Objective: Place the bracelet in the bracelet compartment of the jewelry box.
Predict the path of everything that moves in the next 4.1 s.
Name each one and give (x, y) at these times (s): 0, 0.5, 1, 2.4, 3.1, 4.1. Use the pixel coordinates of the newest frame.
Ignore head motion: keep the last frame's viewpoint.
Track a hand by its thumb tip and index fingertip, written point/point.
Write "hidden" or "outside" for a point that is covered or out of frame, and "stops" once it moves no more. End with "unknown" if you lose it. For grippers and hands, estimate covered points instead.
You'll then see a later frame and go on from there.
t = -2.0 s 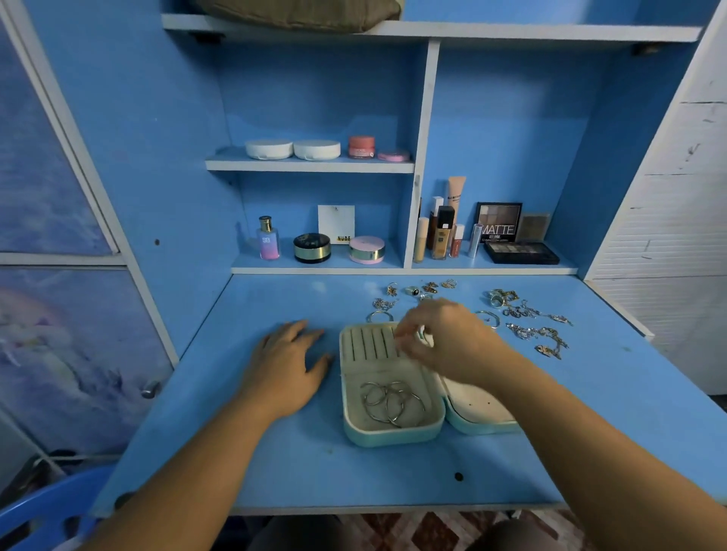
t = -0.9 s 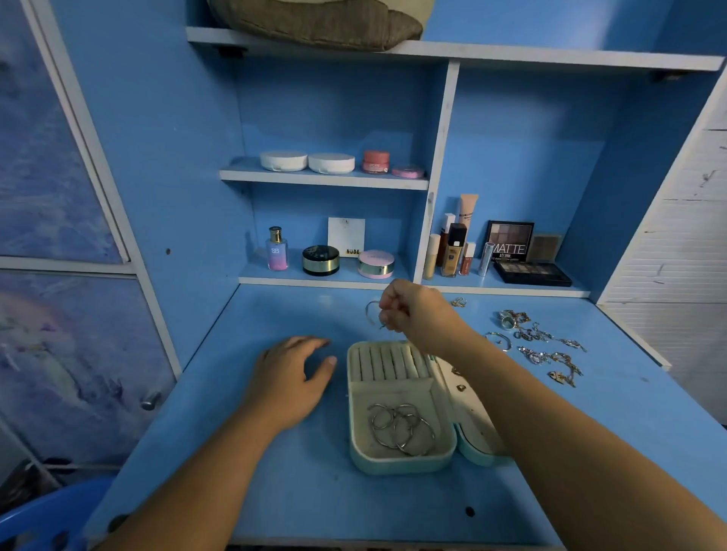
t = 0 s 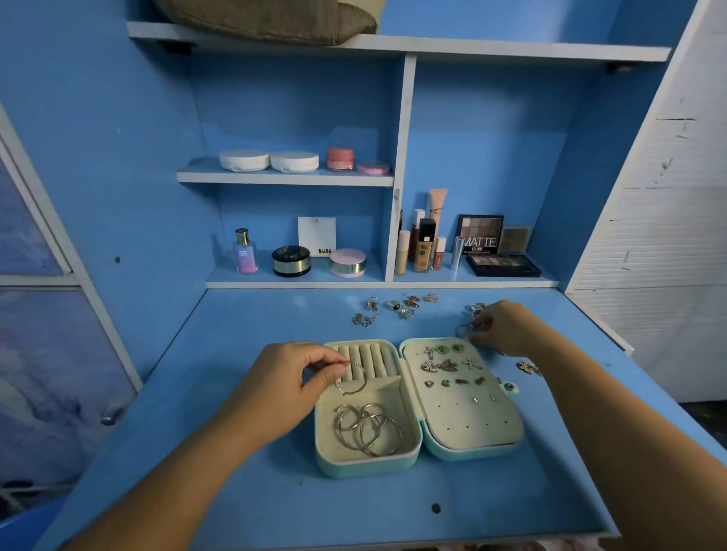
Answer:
silver bangle bracelet: (350, 379) (346, 388) (349, 417) hidden hidden hidden
left hand: (344, 369)/(351, 364) (340, 377)/(347, 369) (356, 400)/(357, 397) (364, 333)/(371, 340) (363, 331)/(373, 330) (369, 333)/(371, 327)
right hand: (463, 336)/(475, 330) (457, 314)/(460, 314) (390, 376)/(388, 377) (460, 371)/(467, 349) (456, 359)/(472, 337) (507, 352)/(495, 340)

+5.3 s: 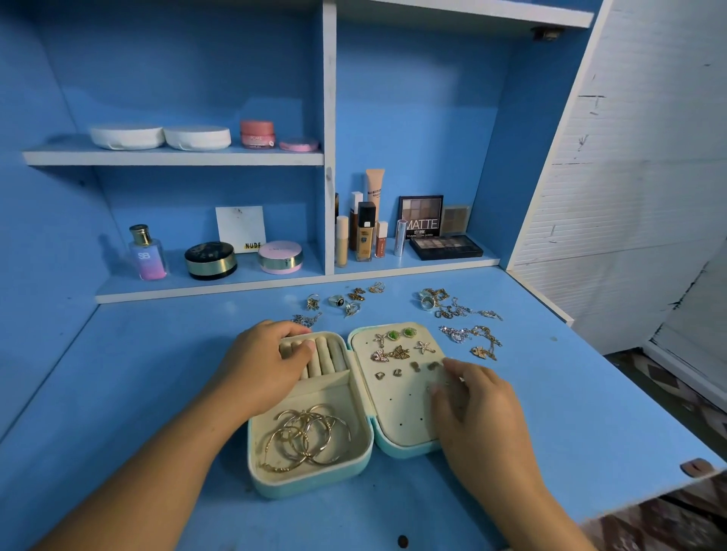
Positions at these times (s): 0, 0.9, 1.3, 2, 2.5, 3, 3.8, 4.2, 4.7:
right hand: (439, 378)/(443, 351) (409, 422)/(423, 368) (423, 411)/(456, 356) (413, 411)/(427, 385) (475, 326)/(468, 313) (454, 338)/(452, 329) (399, 309)/(395, 303) (361, 308)/(352, 302) (357, 302)/(344, 286)

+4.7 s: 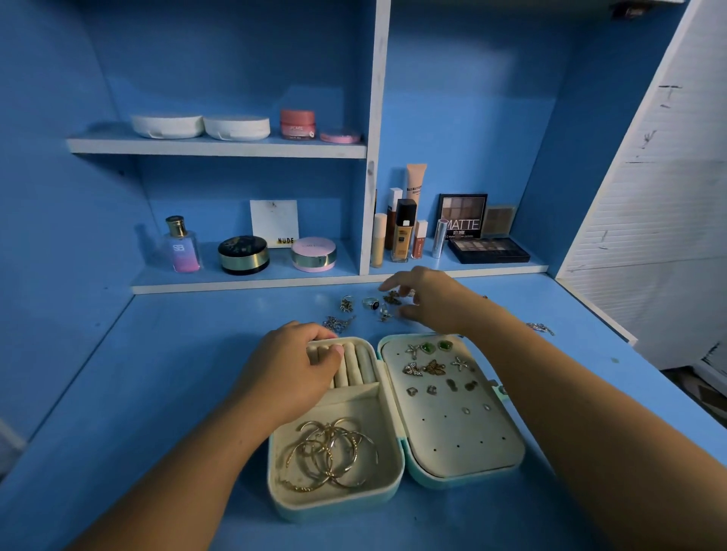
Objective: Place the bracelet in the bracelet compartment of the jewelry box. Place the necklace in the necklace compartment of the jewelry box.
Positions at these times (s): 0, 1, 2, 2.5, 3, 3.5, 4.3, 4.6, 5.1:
mint green jewelry box: (393, 420) (394, 420) (384, 422) (383, 422) (381, 420) (387, 421) (388, 420) (387, 422) (398, 444)
left hand: (338, 340)/(339, 338) (338, 339)/(339, 336) (340, 344)/(340, 344) (338, 344)/(339, 341) (338, 343)/(339, 341) (338, 343)/(339, 340) (336, 327)/(332, 336) (318, 345)/(338, 338) (360, 372)/(341, 397)
right hand: (394, 307)/(380, 288) (474, 285)/(460, 281) (482, 326)/(479, 315) (491, 318)/(485, 308) (506, 363)/(503, 358) (489, 364)/(513, 390) (366, 473)/(351, 421) (388, 503)/(381, 439) (475, 411)/(497, 367)

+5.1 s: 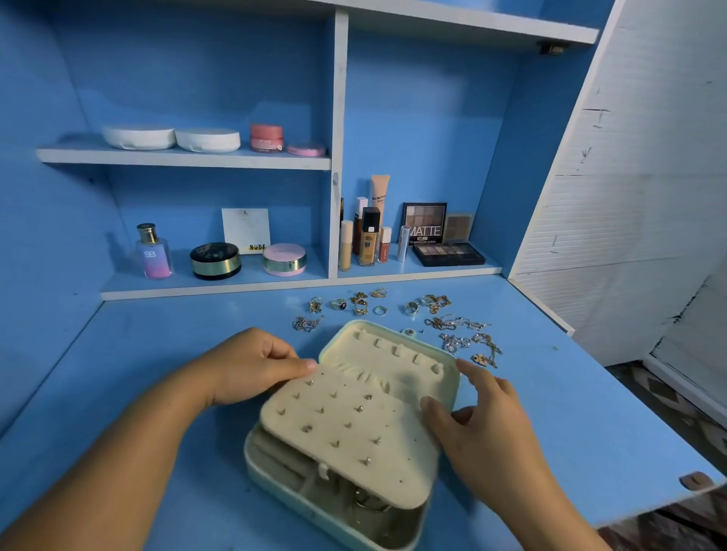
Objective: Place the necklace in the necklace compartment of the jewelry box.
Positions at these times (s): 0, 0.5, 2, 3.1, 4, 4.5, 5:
mint green jewelry box: (361, 429) (377, 434) (381, 437) (384, 445) stops
gold chain necklace: (437, 302) (437, 302) (443, 278) (339, 316) (390, 342) (380, 355) (378, 354)
left hand: (324, 364)/(308, 387) (309, 345)/(310, 328) (296, 357)/(316, 339) (316, 308)/(322, 313) (377, 316)/(381, 324) (361, 332)/(365, 332) (361, 342)/(368, 341)
right hand: (426, 393)/(448, 354) (414, 374)/(410, 343) (455, 252)/(448, 255) (365, 324)/(348, 330) (383, 298)/(389, 308) (404, 327)/(394, 332) (386, 327)/(374, 334)

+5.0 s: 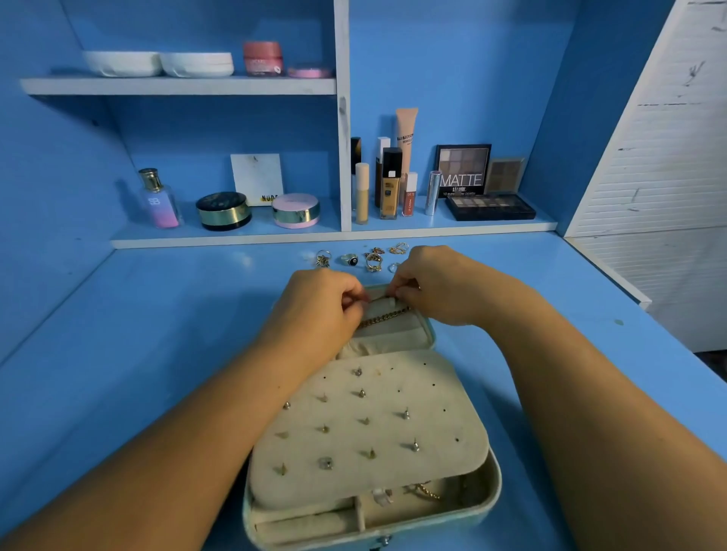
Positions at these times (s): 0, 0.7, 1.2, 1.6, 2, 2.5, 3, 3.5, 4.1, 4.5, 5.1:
thin silver chain necklace: (470, 285) (470, 285) (470, 285) (470, 285) (470, 285) (470, 285) (469, 285) (463, 276) (397, 263) (373, 296) (352, 303)
left hand: (363, 300)/(372, 299) (381, 297)/(390, 296) (372, 322)/(372, 321) (371, 339)/(362, 342) (369, 334)/(360, 337) (373, 339)/(368, 302) (376, 332)/(364, 274) (376, 330)/(364, 271) (377, 298)/(369, 258) (361, 283)/(365, 284) (329, 263)/(329, 268)
right hand: (395, 284)/(383, 293) (376, 327)/(381, 321) (395, 315)/(398, 317) (394, 316)/(384, 314) (387, 339)/(384, 329) (472, 251)/(462, 247) (465, 262)/(474, 271) (468, 254)/(467, 265) (391, 234)/(374, 227) (371, 257)/(356, 244) (388, 278)/(372, 282)

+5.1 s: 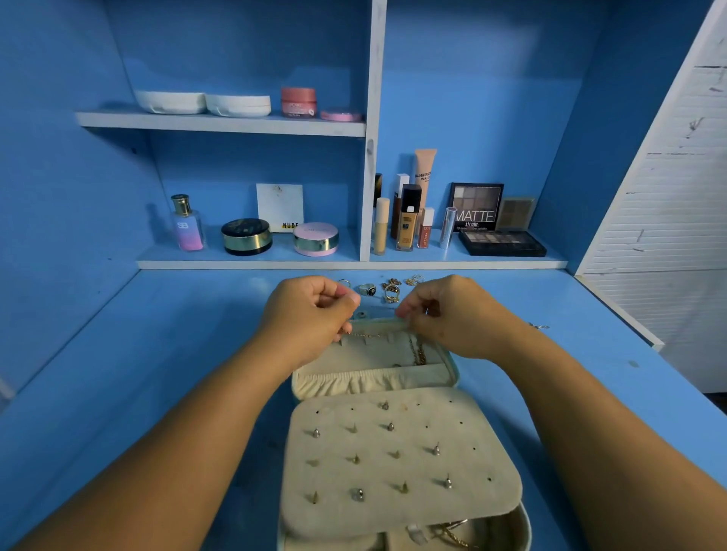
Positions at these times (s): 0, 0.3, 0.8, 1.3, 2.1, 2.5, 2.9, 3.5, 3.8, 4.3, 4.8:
thin silver chain necklace: (375, 334) (381, 335) (383, 341) (383, 341) (379, 344) (385, 347) (369, 339) (382, 343) stops
left hand: (353, 294)/(354, 299) (362, 317)/(365, 323) (365, 333)/(361, 341) (367, 332)/(362, 341) (365, 342)/(359, 352) (375, 342)/(371, 350) (371, 305)/(372, 309) (380, 317)/(381, 304) (380, 323)/(381, 309) (364, 328)/(372, 326) (367, 330)/(372, 330)
right hand: (409, 311)/(394, 314) (405, 322)/(394, 329) (406, 330)/(395, 332) (404, 330)/(386, 326) (396, 336)/(382, 329) (398, 345)/(377, 329) (381, 360)/(382, 363) (395, 347)/(400, 350) (400, 324)/(400, 321) (401, 329)/(391, 326) (404, 331)/(388, 326)

